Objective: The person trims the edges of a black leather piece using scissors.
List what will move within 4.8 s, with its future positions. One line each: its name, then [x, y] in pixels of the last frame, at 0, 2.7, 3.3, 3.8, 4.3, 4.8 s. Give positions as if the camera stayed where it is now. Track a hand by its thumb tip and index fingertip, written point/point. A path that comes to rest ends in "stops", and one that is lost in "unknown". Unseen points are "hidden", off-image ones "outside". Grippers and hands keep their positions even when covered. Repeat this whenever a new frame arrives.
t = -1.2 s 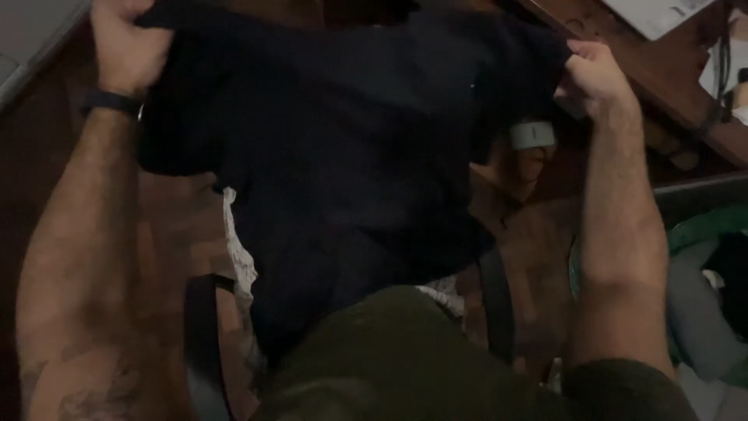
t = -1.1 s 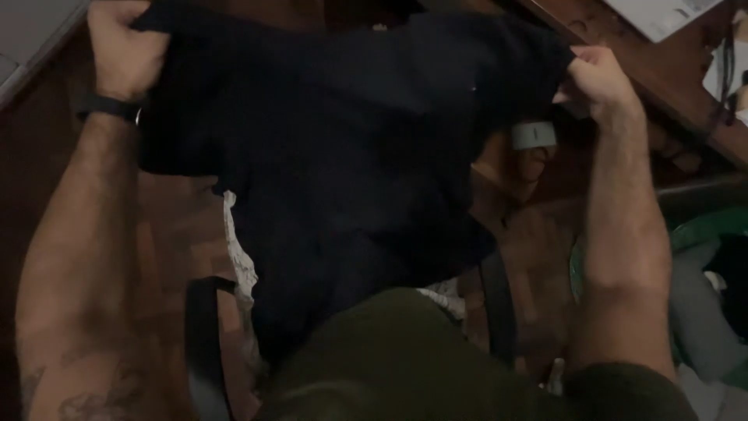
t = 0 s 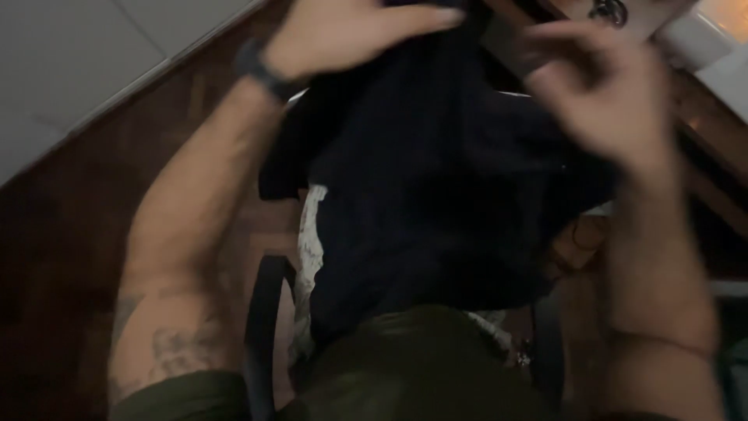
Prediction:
black fabric piece: [427, 181] [379, 111] [382, 101] [402, 122] [400, 123] [301, 156]
left hand: [439, 18]/[430, 18] [95, 131]/[77, 133] [56, 142]/[58, 145] unknown
right hand: [551, 69]/[558, 35] outside outside outside/[388, 1] [402, 4]/[405, 17] [230, 3]/outside

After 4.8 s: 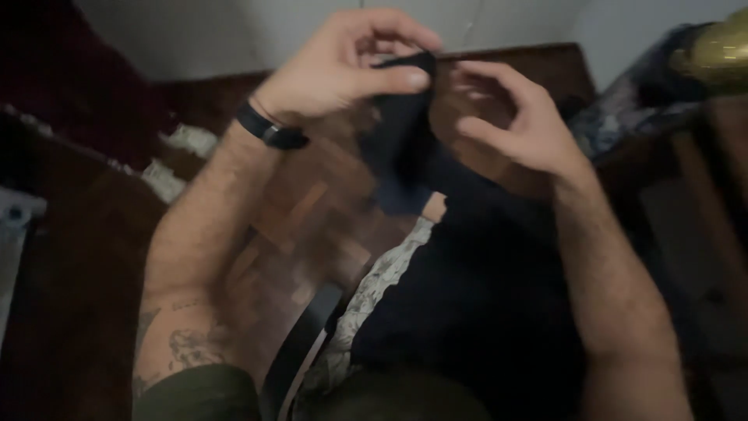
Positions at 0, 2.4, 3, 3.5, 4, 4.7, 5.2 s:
black fabric piece: [479, 257] [670, 314] [587, 288] [575, 275] [578, 278] [620, 314] [611, 276]
small white scrap: hidden hidden [587, 248] [570, 249] hidden hidden [363, 231]
left hand: [413, 78]/[430, 43] [402, 109]/[392, 56] [492, 340]/[497, 332] [582, 281]/[581, 256] [561, 160]/[546, 128] [564, 168]/[540, 190] [562, 164]/[570, 165]

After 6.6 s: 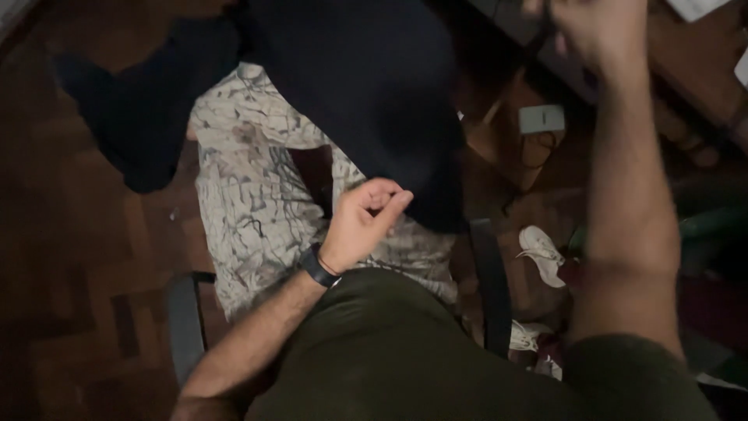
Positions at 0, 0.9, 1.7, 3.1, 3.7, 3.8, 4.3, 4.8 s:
black fabric piece: [368, 88] [383, 107] [382, 114] [395, 125] [391, 124] [391, 124] [390, 117] [376, 113]
black-handled scissors: hidden [487, 209] [475, 224] [432, 227] [437, 228] [437, 228] [450, 234] [459, 232]
left hand: [406, 199]/[404, 199] [398, 194]/[391, 194] [402, 203]/[390, 193] [419, 228]/[419, 227] [425, 230]/[424, 230] [425, 231]/[424, 230] [176, 239]/[172, 249] [392, 201]/[391, 192]
right hand: [538, 27]/[550, 43] [493, 265]/[495, 259] [488, 270]/[499, 270] [448, 274]/[456, 273] [449, 274]/[463, 279] [449, 274]/[463, 279] [465, 279]/[474, 280] [475, 276]/[485, 275]

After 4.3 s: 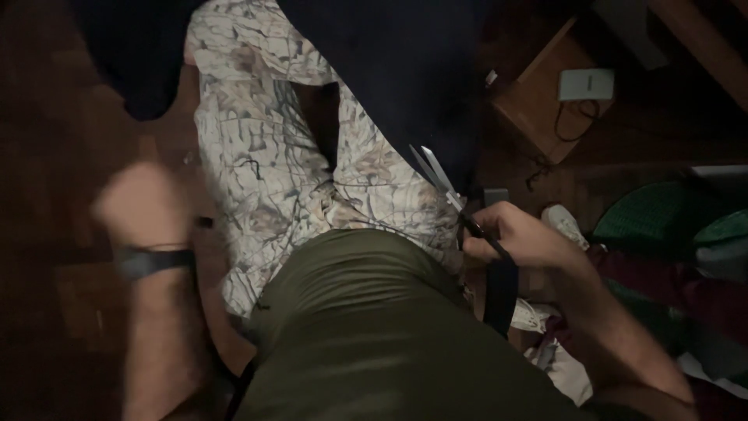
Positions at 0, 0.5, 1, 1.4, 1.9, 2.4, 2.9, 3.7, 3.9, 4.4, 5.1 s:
black fabric piece: [403, 64] [388, 58] [393, 57] [394, 61] [398, 65] [401, 69] [398, 77] [392, 55] [361, 42] [313, 36] [334, 47]
black-handled scissors: [455, 201] [465, 200] [457, 188] [458, 189] [449, 194] [436, 196] [438, 195] [449, 203] [506, 147] [474, 54] outside
left hand: [171, 177]/[166, 186] [392, 156]/[393, 147] [402, 149]/[403, 147] [404, 150]/[401, 143] [406, 165]/[405, 167] [404, 178]/[403, 181] [407, 180]/[407, 183] [386, 158]/[381, 147] [377, 126]/[365, 126] [327, 123]/[315, 124] [257, 21]/[228, 23]
right hand: [464, 249]/[474, 252] [476, 248]/[487, 249] [465, 238]/[471, 235] [467, 237]/[473, 234] [460, 246]/[467, 235] [447, 252]/[454, 235] [451, 251]/[465, 243] [454, 255]/[461, 253] [466, 208]/[468, 193] [398, 104]/[419, 87] outside

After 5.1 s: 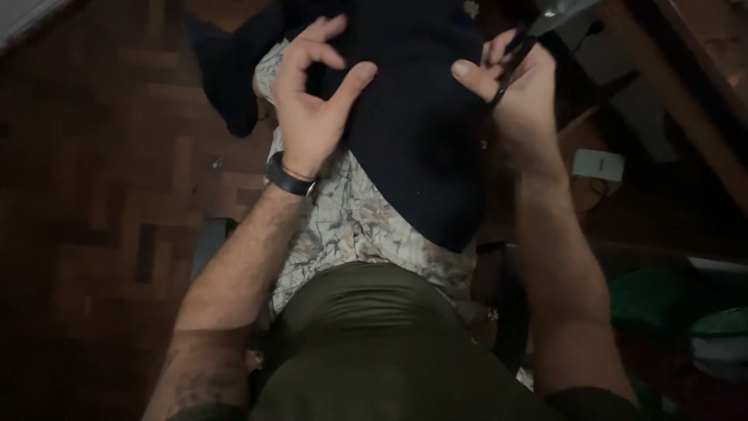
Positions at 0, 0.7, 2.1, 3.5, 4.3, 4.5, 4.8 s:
black fabric piece: [409, 99] [410, 92] [404, 97] [377, 74] [381, 70] [383, 72] [383, 76]
black-handled scissors: [538, 26] [439, 181] [443, 155] [437, 163] [434, 172] [430, 171] [432, 177]
left hand: [370, 74]/[344, 71] [386, 90]/[403, 65] [404, 85]/[420, 47] [398, 128]/[396, 120] [405, 139]/[404, 139] [404, 144]/[403, 145] [405, 151]/[405, 154]
right hand: [468, 71]/[494, 79] [442, 224]/[464, 235] [444, 197]/[472, 213] [440, 206]/[460, 222] [437, 215]/[460, 231] [433, 216]/[460, 234] [440, 220]/[463, 237]

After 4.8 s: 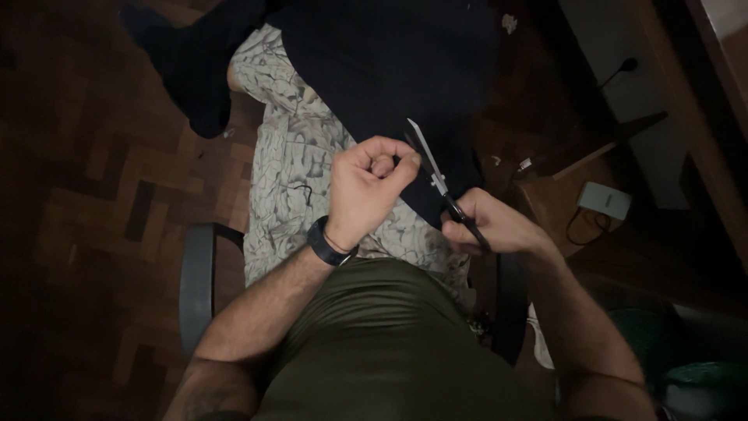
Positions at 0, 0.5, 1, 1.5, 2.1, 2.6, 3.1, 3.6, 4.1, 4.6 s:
black fabric piece: [395, 72] [392, 78] [392, 84] [394, 86] [393, 86] [394, 90] stops
black-handled scissors: [439, 184] [435, 189] [431, 194] [433, 198] [432, 194] stops
left hand: [414, 156]/[414, 158] [413, 166]/[412, 168] [414, 182]/[413, 183] [413, 190]/[412, 191] [417, 192]/[415, 194] [419, 193]/[416, 196] [421, 202]/[420, 202] [405, 193]/[405, 191] [412, 175]/[407, 166] [414, 174]/[412, 178]
right hand: [445, 230]/[467, 249] [438, 235]/[464, 253] [437, 240]/[458, 259] [454, 246]/[454, 265] [450, 240]/[458, 262] [450, 240]/[458, 263] [446, 239]/[460, 261] [446, 238]/[465, 260] [436, 240]/[461, 253] [441, 240]/[458, 259]

